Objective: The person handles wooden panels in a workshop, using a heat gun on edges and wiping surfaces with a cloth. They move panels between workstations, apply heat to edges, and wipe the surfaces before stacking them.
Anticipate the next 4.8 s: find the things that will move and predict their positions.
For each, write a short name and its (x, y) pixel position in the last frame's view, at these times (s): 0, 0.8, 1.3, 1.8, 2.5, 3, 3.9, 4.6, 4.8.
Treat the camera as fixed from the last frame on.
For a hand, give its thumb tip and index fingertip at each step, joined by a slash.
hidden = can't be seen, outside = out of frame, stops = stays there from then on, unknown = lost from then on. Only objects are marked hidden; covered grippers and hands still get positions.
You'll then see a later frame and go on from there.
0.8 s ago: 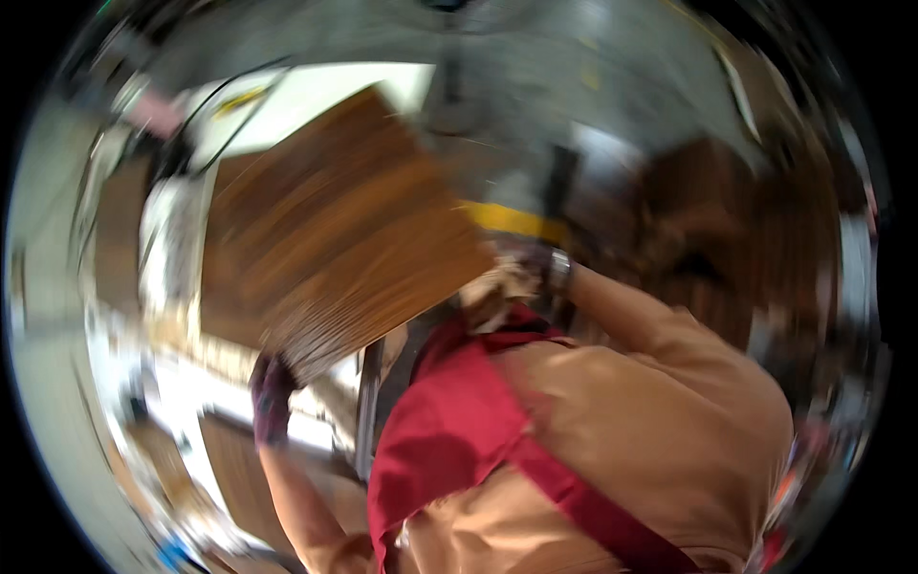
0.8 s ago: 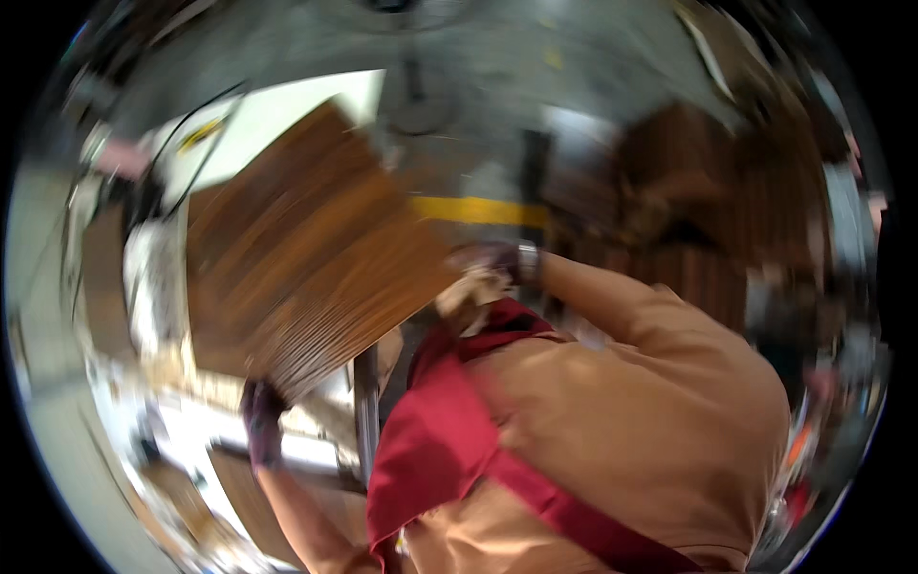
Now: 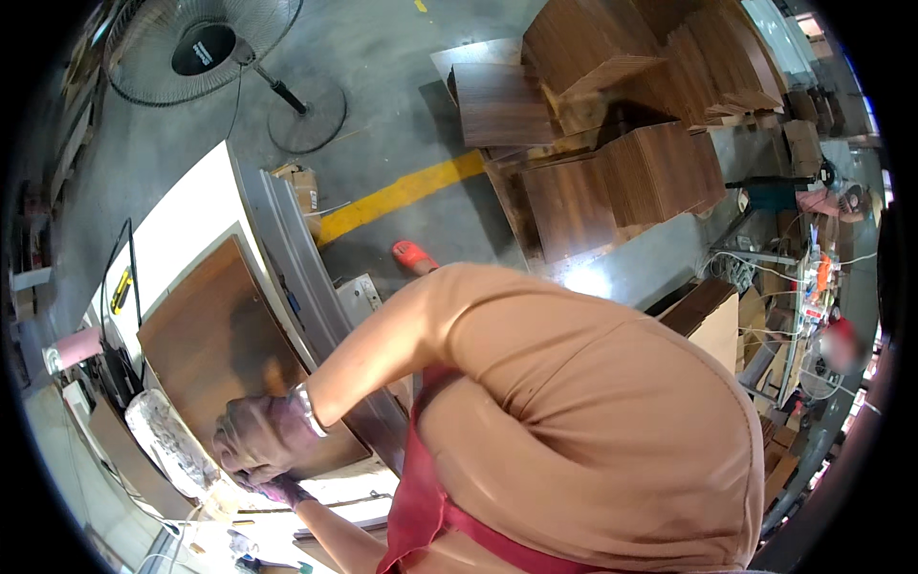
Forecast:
brown wooden panel: (229, 359) (263, 297) hidden hidden hidden hidden hidden hidden hidden
small stack of brown wooden panels: (502, 105) (502, 105) (502, 105) (502, 105) (500, 109) (516, 110) (488, 131) (493, 116) (506, 134)
left hand: (242, 469)/(235, 467) (206, 254)/(187, 230) (492, 125)/(493, 124) (482, 60)/(483, 55) (471, 67)/(463, 66) (487, 75)/(473, 73) (433, 99)/(427, 102) (461, 63)/(449, 73) (469, 76)/(458, 87)
right hand: (270, 479)/(244, 456) (485, 218)/(473, 208) (570, 268)/(566, 269) (477, 191)/(473, 190) (510, 145)/(510, 154) (536, 137)/(539, 150) (501, 167)/(502, 183) (492, 156)/(484, 178) (501, 183)/(492, 201)

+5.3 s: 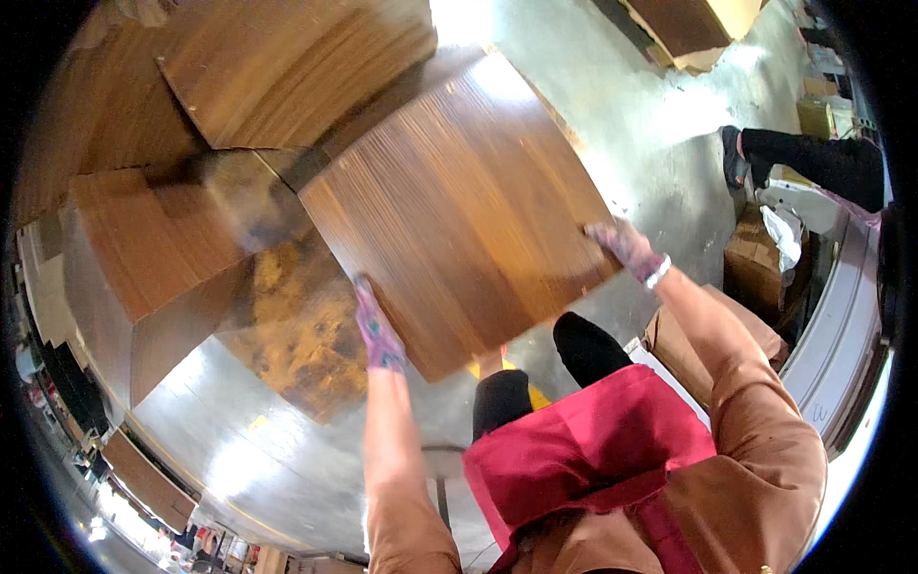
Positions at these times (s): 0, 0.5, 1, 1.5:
small stack of brown wooden panels: (459, 215) (441, 161) (454, 158) (458, 185)
small stack of brown wooden panels: (402, 93) (447, 105) (488, 118) (522, 131)
left hand: (359, 283)/(375, 271) (361, 226)/(367, 232) (323, 208)/(320, 205) (315, 218)/(320, 218)
right hand: (599, 225)/(583, 226) (558, 136)/(562, 125) (523, 92)/(513, 88) (534, 158)/(527, 148)

